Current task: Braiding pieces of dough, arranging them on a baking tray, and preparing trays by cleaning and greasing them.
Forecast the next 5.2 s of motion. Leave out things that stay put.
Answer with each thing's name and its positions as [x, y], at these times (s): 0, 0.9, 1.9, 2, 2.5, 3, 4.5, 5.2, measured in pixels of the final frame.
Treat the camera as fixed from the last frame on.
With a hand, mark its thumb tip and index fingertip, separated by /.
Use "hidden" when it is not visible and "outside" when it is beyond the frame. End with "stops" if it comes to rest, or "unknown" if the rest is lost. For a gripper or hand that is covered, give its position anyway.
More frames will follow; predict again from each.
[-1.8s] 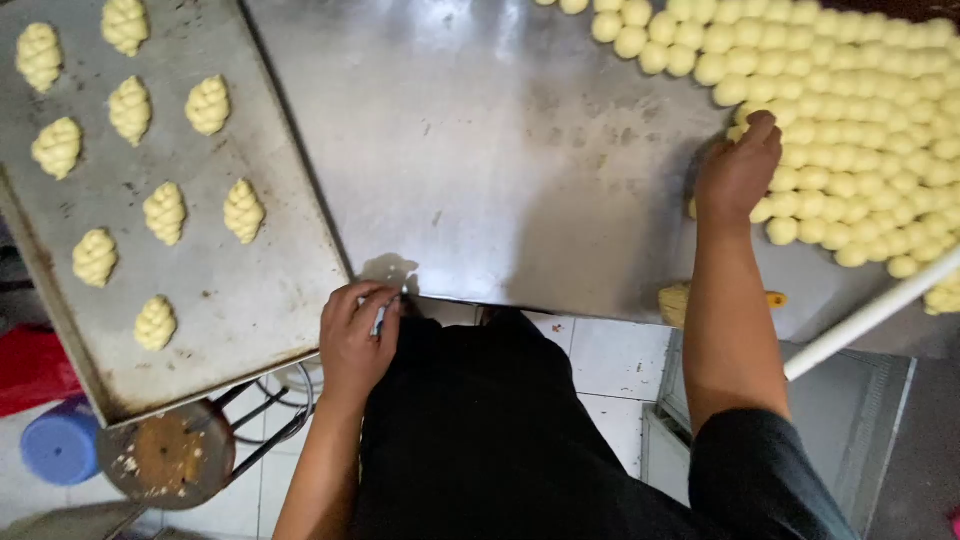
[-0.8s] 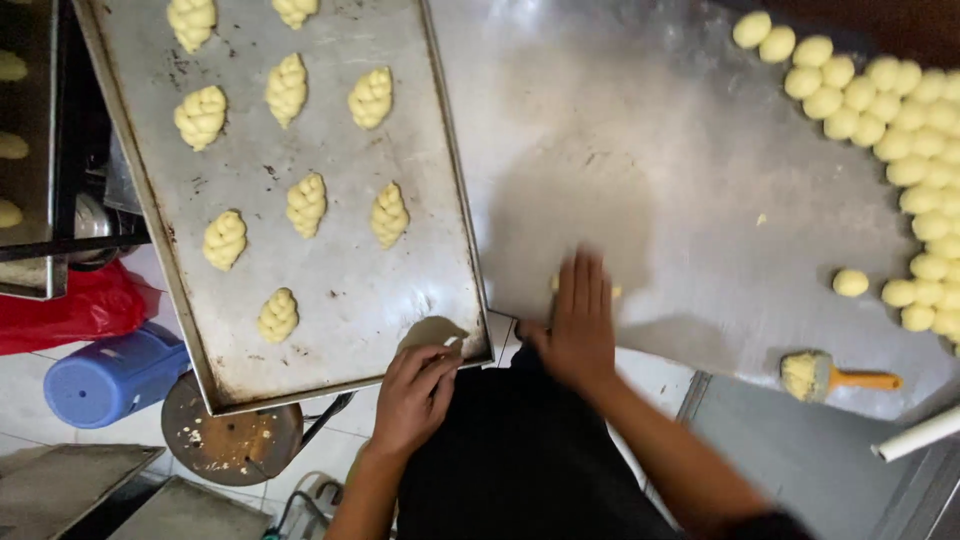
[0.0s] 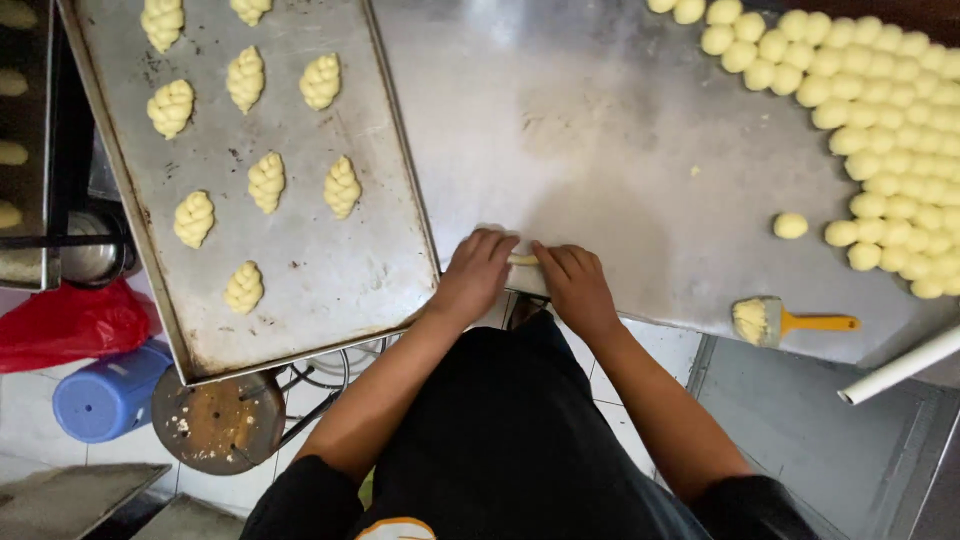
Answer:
piece of yellow dough: [523, 260] [563, 213] [509, 203] stops
piece of yellow dough: hidden hidden hidden hidden [721, 112] [615, 187] [594, 276] [611, 216]
left hand: [508, 261]/[519, 237] [566, 257]/[556, 202] [509, 272]/[498, 257] [512, 285]/[498, 257] [500, 306]/[510, 270] [498, 309]/[506, 284] [597, 326]/[604, 295] [618, 259]/[610, 203]
right hand: [548, 269]/[533, 245] [566, 243]/[588, 189] [530, 148]/[548, 134] [576, 108]/[582, 110] [723, 134]/[744, 98] [567, 160]/[610, 108] [615, 317]/[610, 311] [612, 251]/[646, 201]

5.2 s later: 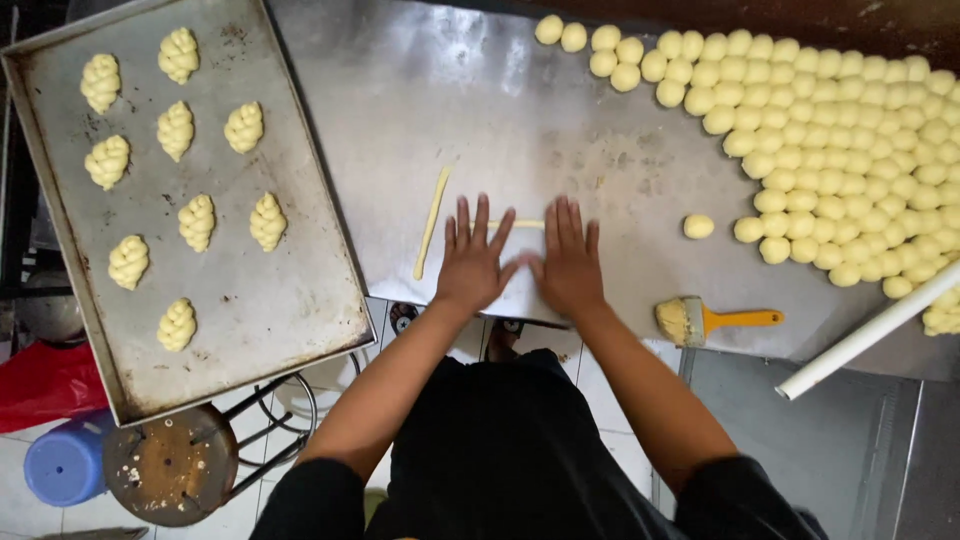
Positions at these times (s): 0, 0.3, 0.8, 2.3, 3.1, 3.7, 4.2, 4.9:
piece of yellow dough: [525, 225] [531, 230] [510, 231] [461, 220] stops
piece of yellow dough: hidden hidden hidden [698, 127] [540, 250] [545, 276] [548, 288] [570, 256]
left hand: [524, 263]/[511, 211] [513, 267]/[511, 224] [469, 236]/[469, 229] [472, 315]/[472, 280] [454, 320]/[454, 299] [485, 298]/[489, 271] [502, 288]/[510, 280] [572, 297]/[564, 242]
right hand: [524, 257]/[549, 207] [530, 245]/[564, 198] [544, 232]/[548, 226] [682, 144]/[708, 109] [506, 266]/[534, 223] [486, 332]/[523, 278] [586, 302]/[586, 290] [563, 296]/[595, 236]

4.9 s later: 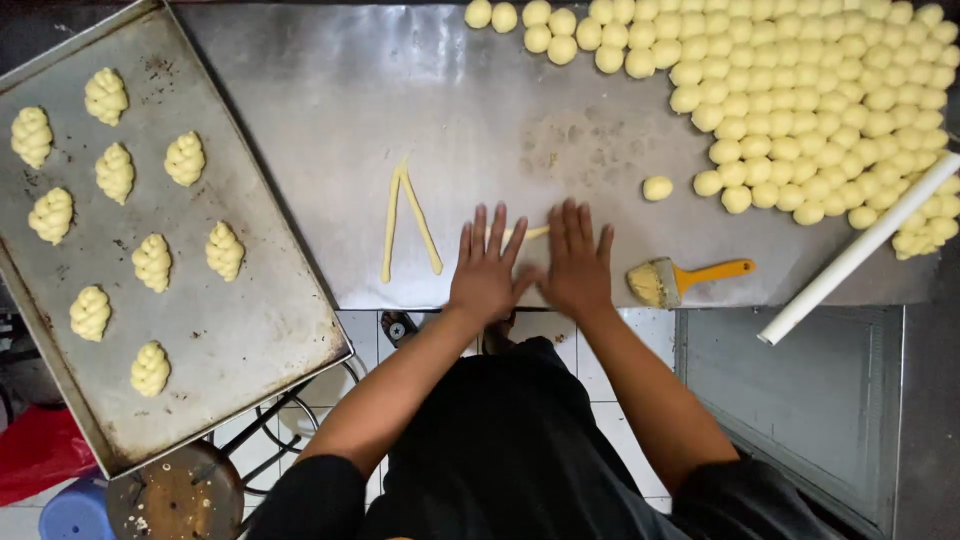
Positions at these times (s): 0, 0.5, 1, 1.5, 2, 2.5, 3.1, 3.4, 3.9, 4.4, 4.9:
piece of yellow dough: [533, 233] [524, 226] [391, 225] [382, 220] [391, 223] hidden hidden hidden hidden hidden hidden
braided dough: hidden hidden hidden hidden hidden [366, 164] [368, 179] [375, 181] [380, 174] [386, 167] [390, 172]
left hand: [539, 273]/[523, 220] [482, 239]/[480, 234] [395, 288]/[390, 279] [406, 279]/[387, 262] [377, 259]/[370, 260] [346, 101]/[345, 100] [362, 193]/[364, 186] [377, 212]/[373, 204] [462, 211]/[457, 186] [456, 229]/[457, 222] [330, 178]/[312, 166]
right hand: [532, 274]/[555, 209] [571, 215]/[574, 213] [402, 171]/[400, 172] [429, 155]/[425, 148] [438, 242]/[437, 240] [365, 175]/[353, 171] [396, 258]/[406, 245] [401, 251]/[409, 250] [396, 128]/[395, 140] [442, 178]/[444, 164] [374, 218]/[363, 193]

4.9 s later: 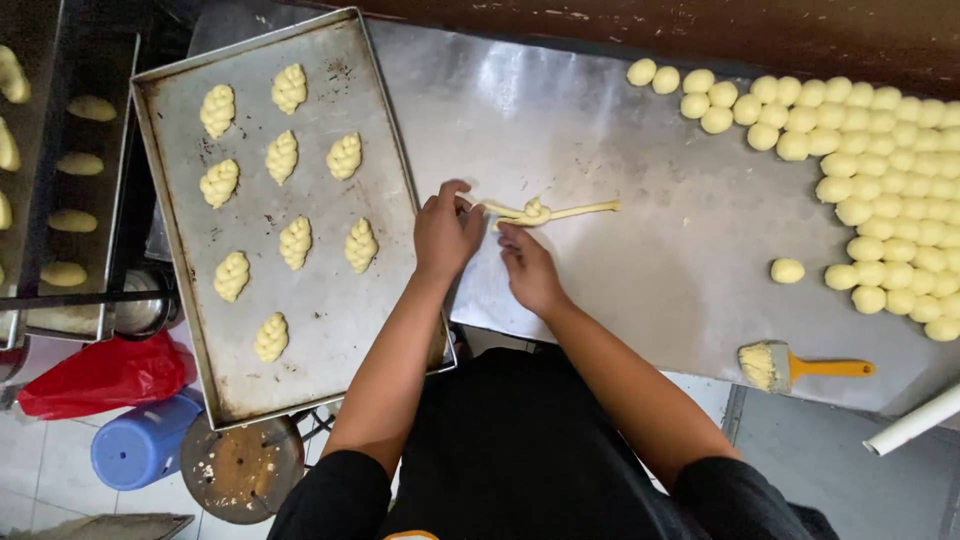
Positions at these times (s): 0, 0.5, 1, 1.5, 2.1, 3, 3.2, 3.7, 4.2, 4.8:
left hand: [481, 209]/[468, 194] [530, 229]/[526, 226] [599, 265]/[579, 224] [490, 237]/[487, 234] [538, 268]/[533, 249] [552, 285]/[558, 264] [534, 267]/[531, 253] [540, 279]/[548, 265] [536, 282]/[543, 267] [559, 253]/[523, 241]
right hand: [506, 251]/[501, 226] [536, 275]/[526, 263] [614, 201]/[614, 198] [525, 266]/[517, 245] [574, 229]/[572, 222] [558, 256]/[558, 254] [569, 273]/[551, 262] [563, 274]/[561, 261] [563, 275]/[553, 276] [539, 189]/[530, 184]

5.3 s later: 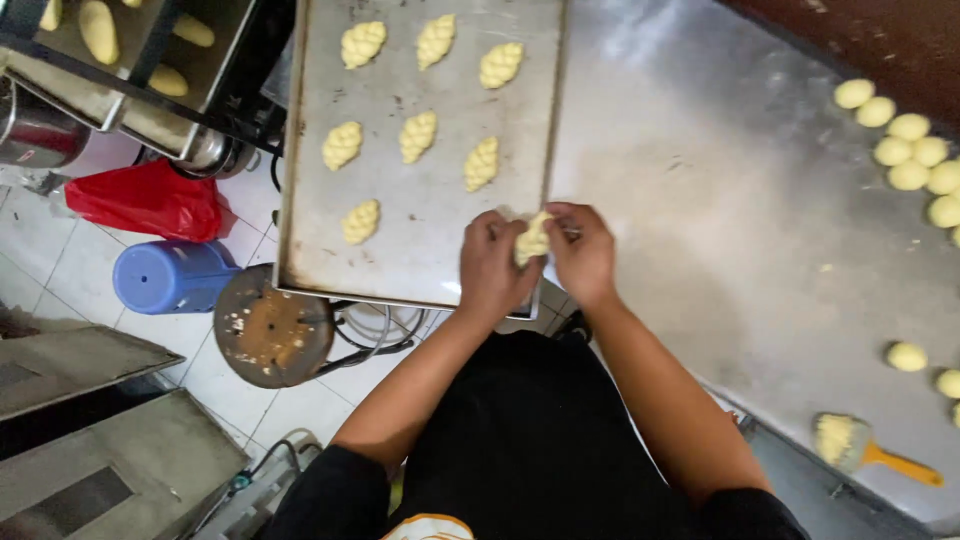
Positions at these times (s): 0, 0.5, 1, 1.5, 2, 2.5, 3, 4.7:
metal baking tray: [425, 112] [425, 112] [425, 112] [421, 114] [540, 199] [502, 248] [201, 380] [132, 270]
braided dough: [533, 239] [411, 230] [403, 228] [400, 240] [614, 311] [629, 355] [249, 391] [99, 232]
left hand: [534, 257]/[524, 226] [414, 270]/[390, 232] [382, 275]/[385, 257] [268, 259]/[279, 273] [462, 465]/[462, 429] [384, 530]/[378, 500] outside [73, 478]/[87, 482]
right hand: [551, 220]/[551, 208] [446, 210]/[439, 198] [456, 243]/[451, 228] [498, 333]/[495, 346] [576, 394]/[576, 359] [619, 501]/[626, 485] [315, 479]/[303, 443] [134, 265]/[153, 270]

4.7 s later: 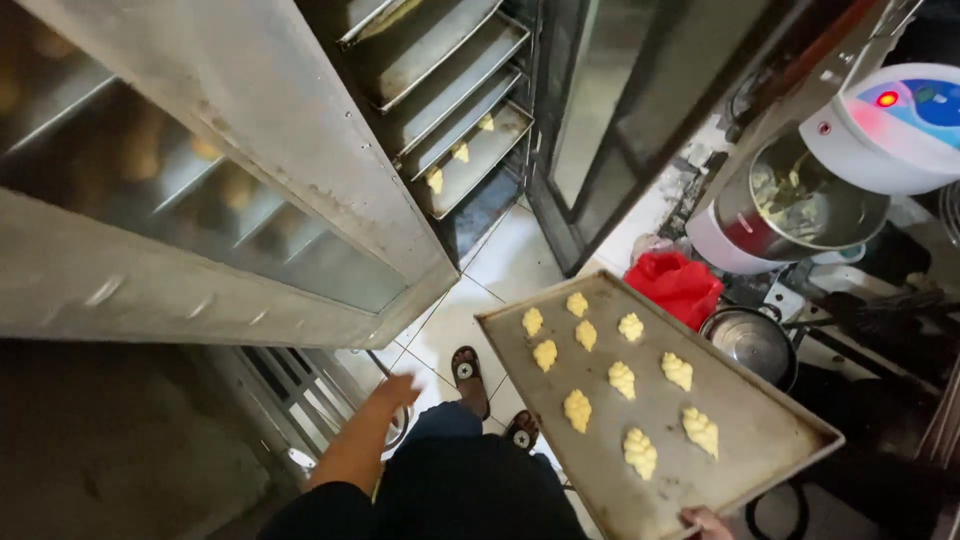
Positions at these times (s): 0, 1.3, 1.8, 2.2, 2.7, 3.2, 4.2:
metal baking tray: [630, 382] [537, 204] [510, 204] [495, 197] [495, 197] [495, 197] hidden
braided dough: [701, 430] [589, 201] hidden hidden hidden hidden hidden
metal and glass cabinet door: [638, 112] [638, 112] [638, 112] [638, 112] [654, 103] [624, 138] [587, 99]
right hand: [673, 505]/[664, 512] [584, 246]/[588, 240] [520, 207]/[524, 197] [712, 116]/[736, 115] [761, 59]/[774, 47] [665, 150]/[682, 131] outside

